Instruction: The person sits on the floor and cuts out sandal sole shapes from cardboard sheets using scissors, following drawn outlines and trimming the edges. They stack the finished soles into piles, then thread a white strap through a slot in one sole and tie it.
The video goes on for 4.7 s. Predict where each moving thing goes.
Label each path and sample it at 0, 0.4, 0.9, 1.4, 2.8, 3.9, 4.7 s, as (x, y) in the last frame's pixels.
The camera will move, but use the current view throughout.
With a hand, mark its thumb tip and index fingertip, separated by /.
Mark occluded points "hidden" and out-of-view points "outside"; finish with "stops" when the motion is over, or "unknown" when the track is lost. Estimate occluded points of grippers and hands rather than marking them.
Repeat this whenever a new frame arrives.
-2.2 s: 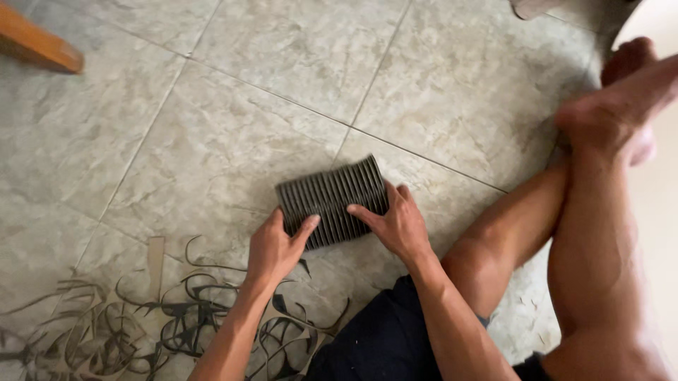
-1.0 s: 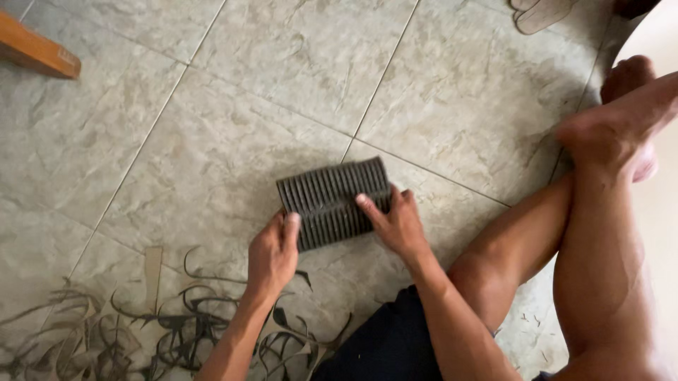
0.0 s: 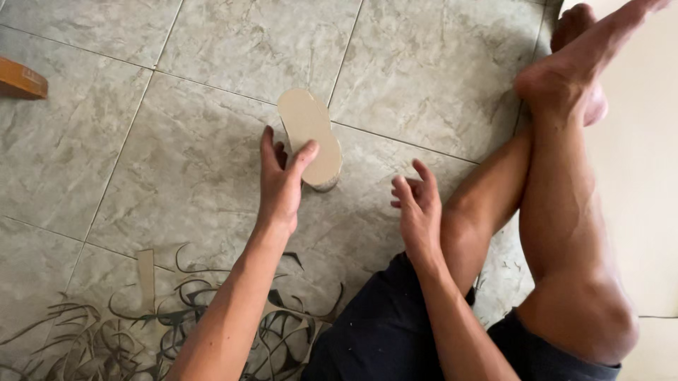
white strap: hidden hidden outside hidden (314, 267) (388, 295) (394, 241)
left hand: (315, 135)/(266, 119) (379, 250)/(354, 208) outside outside (307, 285)/(311, 283) (379, 276)/(383, 232) (340, 234)/(354, 242)
right hand: (393, 166)/(412, 144) (449, 310)/(474, 275) outside outside (566, 226)/(547, 233) (403, 268)/(382, 251) (441, 242)/(423, 217)

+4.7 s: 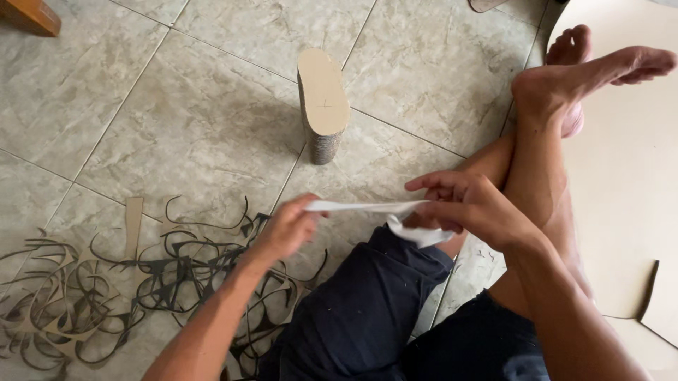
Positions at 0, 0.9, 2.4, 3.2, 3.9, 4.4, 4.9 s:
stack of cardboard soles: (322, 104) (322, 104) (322, 104) (294, 143) (346, 165) (347, 174) (356, 164)
white strap: (381, 208) (304, 177) (382, 146) (382, 146) (382, 146) (374, 162) (390, 162)
left hand: (333, 194)/(344, 205) (236, 184)/(190, 133) (329, 47)/(257, 7) (274, 141)/(284, 128) (342, 170)/(337, 142) (342, 185)/(338, 151) (352, 175)/(344, 139)
right hand: (425, 212)/(411, 191) (433, 130)/(468, 104) (337, 116)/(339, 114) (335, 122)/(326, 116) (370, 154)/(376, 136) (377, 187)/(358, 161) (460, 174)/(470, 178)

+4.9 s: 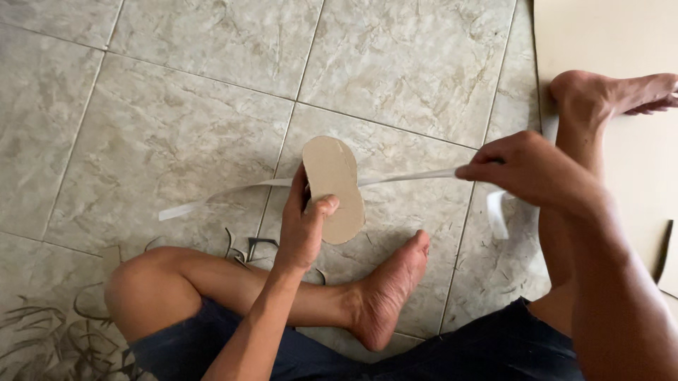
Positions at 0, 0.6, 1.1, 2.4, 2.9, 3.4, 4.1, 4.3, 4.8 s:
stack of cardboard soles: (333, 188) (330, 190) (330, 190) (330, 190) (330, 190) (330, 190) (330, 190) (334, 207) (348, 248)
white strap: (371, 180) (338, 200) (343, 192) (356, 199) (341, 201) (336, 203) (317, 210) (331, 224) (359, 252)
left hand: (333, 195)/(319, 151) (305, 157)/(302, 129) (294, 206)/(296, 198) (324, 189)/(324, 184) (331, 182)/(342, 167) (321, 191)/(344, 175) (314, 158)/(345, 121) (294, 187)/(319, 149) (331, 237)/(331, 231)
right hand: (453, 171)/(465, 172) (353, 215)/(355, 206) (357, 204)/(358, 197) (313, 269)/(302, 240) (327, 233)/(331, 208) (318, 208)/(327, 196) (338, 248)/(344, 250) (386, 220)/(390, 221) (429, 216)/(422, 233)

